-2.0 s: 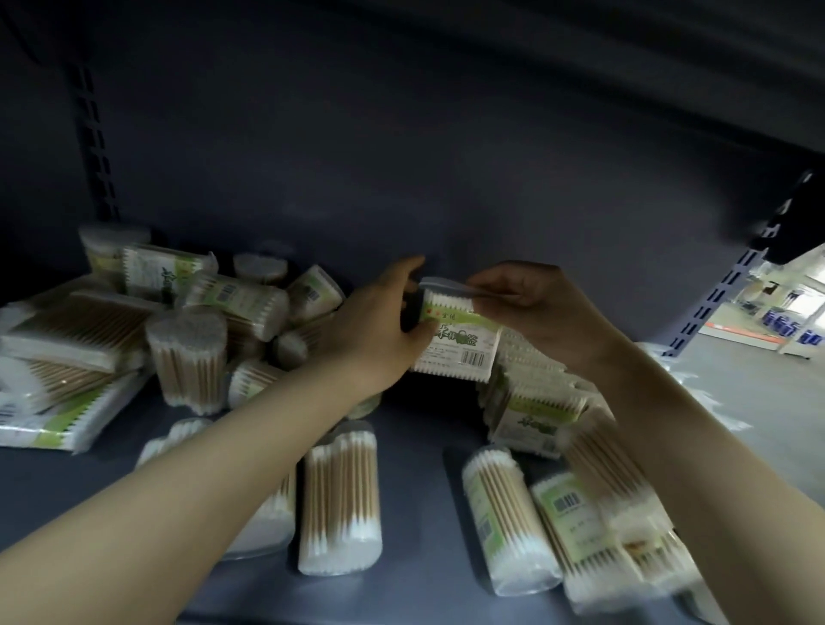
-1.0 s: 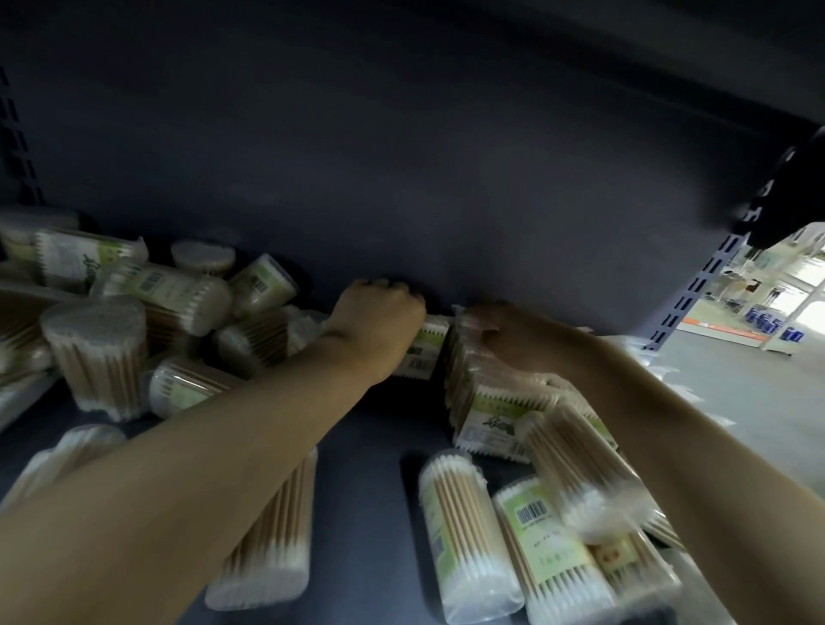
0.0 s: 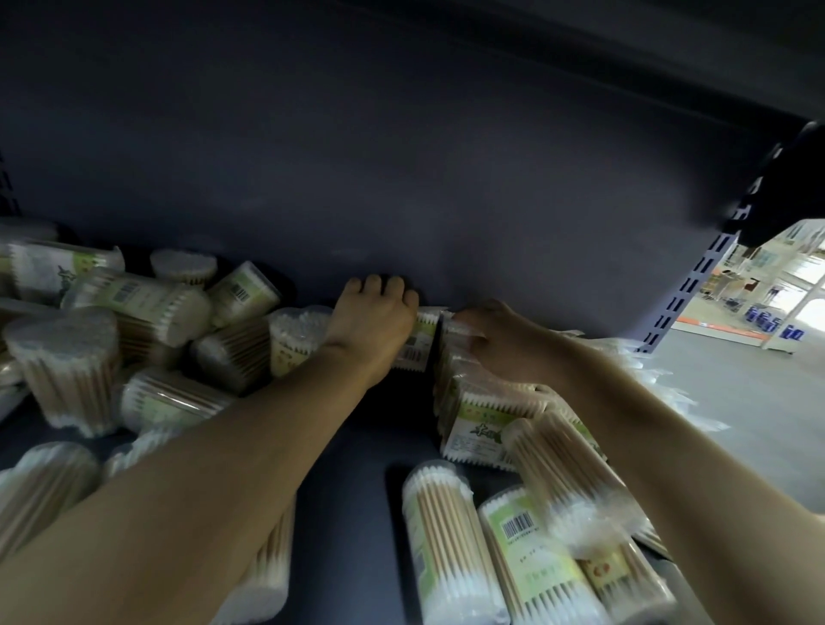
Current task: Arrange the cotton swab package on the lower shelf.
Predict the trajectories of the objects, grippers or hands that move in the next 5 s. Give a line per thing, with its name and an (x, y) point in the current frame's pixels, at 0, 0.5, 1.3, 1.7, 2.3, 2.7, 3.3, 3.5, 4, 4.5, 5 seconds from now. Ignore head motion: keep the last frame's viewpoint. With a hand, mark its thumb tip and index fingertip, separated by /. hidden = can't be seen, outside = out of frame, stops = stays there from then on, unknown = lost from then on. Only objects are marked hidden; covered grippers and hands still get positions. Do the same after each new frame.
flat green-and-white cotton swab bag: (409, 339) (408, 338) (395, 326) stops
flat green-and-white cotton swab bag: (64, 269) (64, 269) (64, 269) (64, 269) (56, 278) (67, 263) (162, 203) (229, 222) (337, 342) (390, 383) (399, 350)
left hand: (379, 320)/(402, 285) (402, 320)/(409, 270) (142, 322)/(130, 333) outside/(4, 299) outside/(8, 314) outside/(6, 319) (48, 288)/(83, 291) (86, 299)/(123, 298) (264, 328)/(276, 295) (351, 356)/(334, 359) (357, 350)/(348, 369)
right hand: (473, 336)/(449, 318) (481, 323)/(455, 297) (355, 275)/(326, 270) (219, 252)/(204, 246) (71, 243)/(109, 253) (98, 233)/(91, 223) (198, 168)/(184, 146) (265, 178)/(245, 158) (340, 279)/(326, 267) (386, 319)/(380, 294) (442, 329)/(436, 317)

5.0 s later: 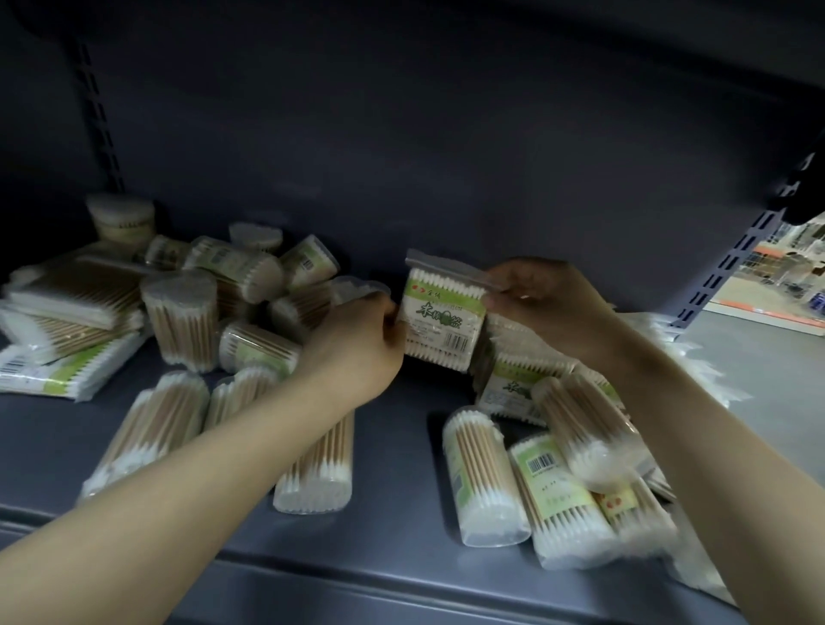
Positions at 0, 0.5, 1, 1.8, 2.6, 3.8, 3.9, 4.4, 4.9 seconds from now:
flat green-and-white cotton swab bag: (442, 313) (448, 313) (441, 343) (447, 325) (456, 318) (434, 310) stops
flat green-and-white cotton swab bag: (77, 291) (77, 291) (77, 291) (77, 291) (77, 291) (77, 291) (77, 291) (77, 291) (105, 291)
left hand: (406, 312)/(398, 328) (410, 311)/(409, 305) (426, 324)/(432, 292) (419, 315)/(443, 277) (400, 339)/(427, 308) (204, 322)/(186, 337) (165, 330)/(154, 344) (52, 374)/(32, 396) outside
right hand: (480, 297)/(475, 286) (483, 284)/(471, 271) (517, 289)/(491, 269) (493, 321)/(491, 314) (493, 324)/(493, 309) (398, 267)/(370, 263) (371, 262)/(341, 261) (227, 254)/(206, 245) (93, 302)/(118, 284)

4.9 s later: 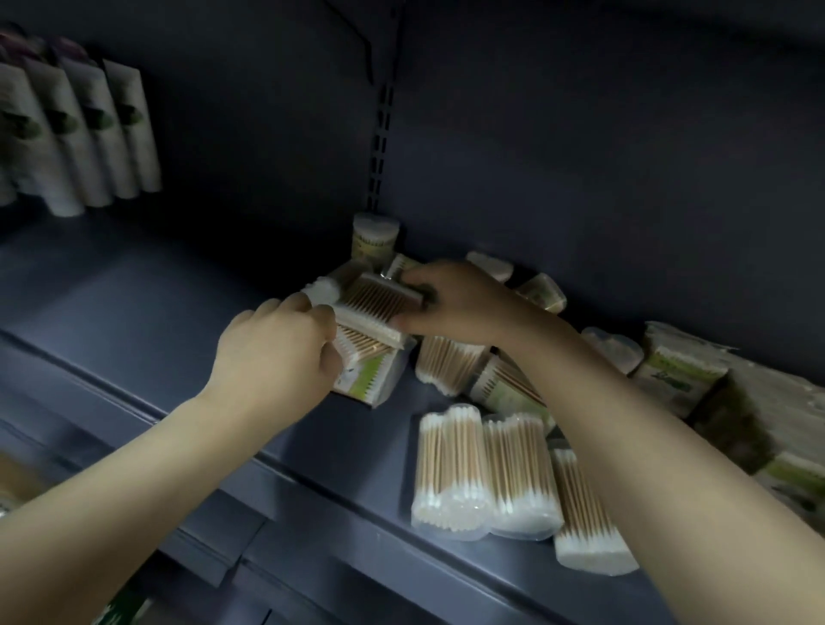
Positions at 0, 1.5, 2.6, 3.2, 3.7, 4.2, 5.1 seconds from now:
flat green-and-white cotton swab bag: (378, 307) (515, 289) (773, 446) (748, 397) (709, 402) (706, 397) (699, 419)
left hand: (311, 356)/(307, 350) (416, 360)/(413, 346) (703, 462)/(699, 425) (729, 380)/(704, 338) (686, 392)/(677, 332) (672, 394)/(675, 372) (682, 402)/(696, 363)
right hand: (388, 322)/(397, 305) (521, 337)/(529, 256) (814, 467)/(812, 409) (797, 419)/(824, 408) (767, 385)/(760, 383) (758, 370)/(784, 410) (807, 390)/(778, 361)

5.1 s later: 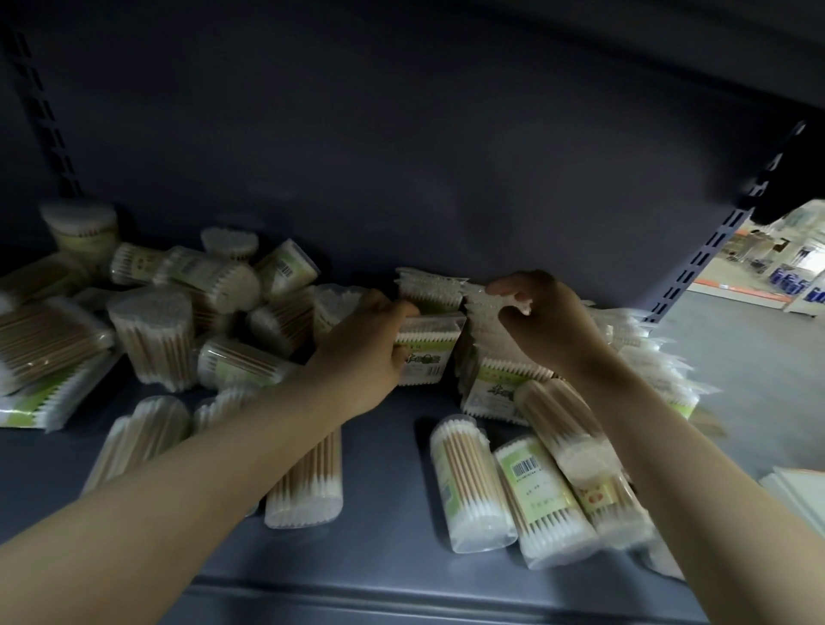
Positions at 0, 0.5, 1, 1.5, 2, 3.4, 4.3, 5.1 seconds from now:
flat green-and-white cotton swab bag: (424, 349) (431, 353) (434, 334) (437, 329) (438, 332) (427, 321) stops
flat green-and-white cotton swab bag: (46, 343) (46, 343) (46, 343) (46, 343) (46, 343) (46, 343) (62, 330) (33, 333)
left hand: (409, 338)/(420, 299) (382, 378)/(402, 340) (413, 315)/(429, 282) (408, 307)/(421, 281) (397, 357)/(403, 299) (44, 390)/(17, 376) (88, 341)/(35, 286) (66, 390)/outside
right hand: (504, 302)/(486, 283) (479, 322)/(475, 281) (477, 325)/(468, 298) (475, 323)/(466, 296) (493, 325)/(473, 281) (247, 306)/(221, 291) (214, 286)/(190, 271) (215, 310)/(184, 292)

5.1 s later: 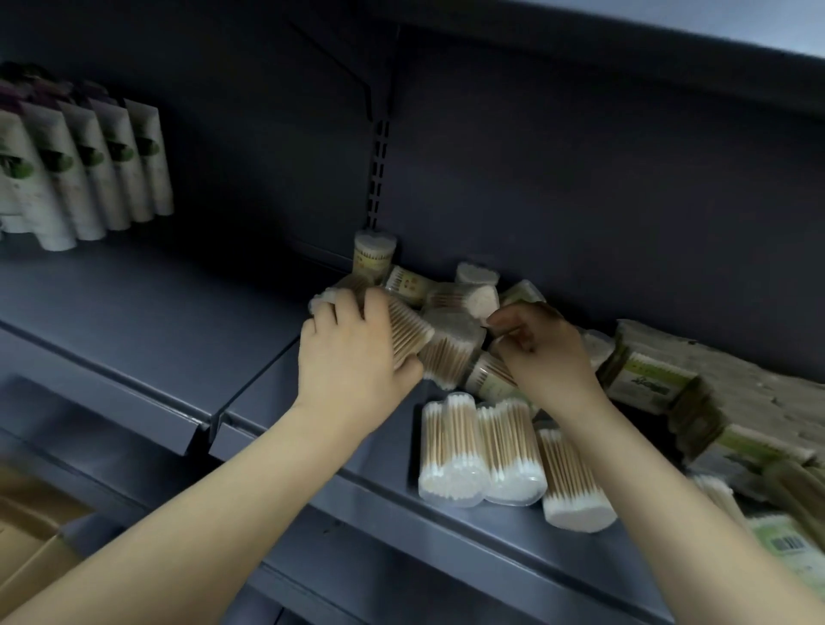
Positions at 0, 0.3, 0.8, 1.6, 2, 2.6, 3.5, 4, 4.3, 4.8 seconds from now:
flat green-and-white cotton swab bag: (391, 330) (441, 353) (592, 399) (709, 432) (727, 418) (725, 379) (706, 392) (698, 395) (695, 404) (678, 413)
left hand: (405, 374)/(361, 324) (454, 389)/(413, 341) (600, 429)/(549, 380) (753, 450)/(677, 387) (742, 433)/(702, 378) (677, 382)/(671, 343) (662, 390)/(642, 393) (657, 382)/(651, 360) (661, 390)/(666, 307) (652, 393)/(662, 360)
right hand: (504, 334)/(483, 317) (541, 350)/(513, 334) (666, 405)/(632, 380) (733, 452)/(722, 406) (750, 422)/(734, 391) (759, 385)/(746, 358) (753, 371)/(730, 362) (732, 359)/(710, 353) (720, 368)/(699, 362) (761, 380)/(724, 352)

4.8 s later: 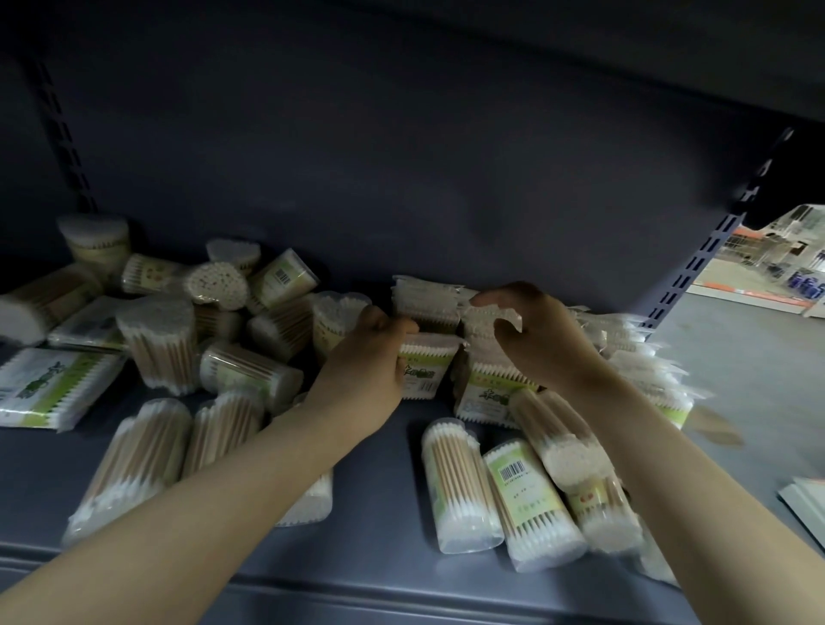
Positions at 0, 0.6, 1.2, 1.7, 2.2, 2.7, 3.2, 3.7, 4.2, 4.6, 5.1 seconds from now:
flat green-and-white cotton swab bag: (421, 365) (430, 355) (436, 349) (414, 350) stops
flat green-and-white cotton swab bag: (49, 388) (49, 388) (49, 388) (49, 388) (49, 388) (49, 388) (49, 388) (85, 372) (57, 376) (117, 382) (294, 387)
left hand: (404, 349)/(416, 313) (402, 350)/(418, 317) (380, 382)/(407, 341) (368, 383)/(376, 330) (260, 374)/(266, 353) (105, 379)/(83, 379) (62, 391)/(50, 368) (97, 385)/(61, 344) (69, 389)/(26, 336) (127, 406)/(79, 332) (309, 411)/(261, 297)
right hand: (499, 315)/(469, 293) (477, 337)/(472, 334) (476, 332)/(470, 302) (487, 322)/(457, 295) (388, 305)/(354, 304) (256, 300)/(217, 301) (162, 299)/(132, 288) (152, 304)/(132, 303) (174, 304)/(153, 290) (279, 322)/(256, 300) (429, 366)/(400, 332)

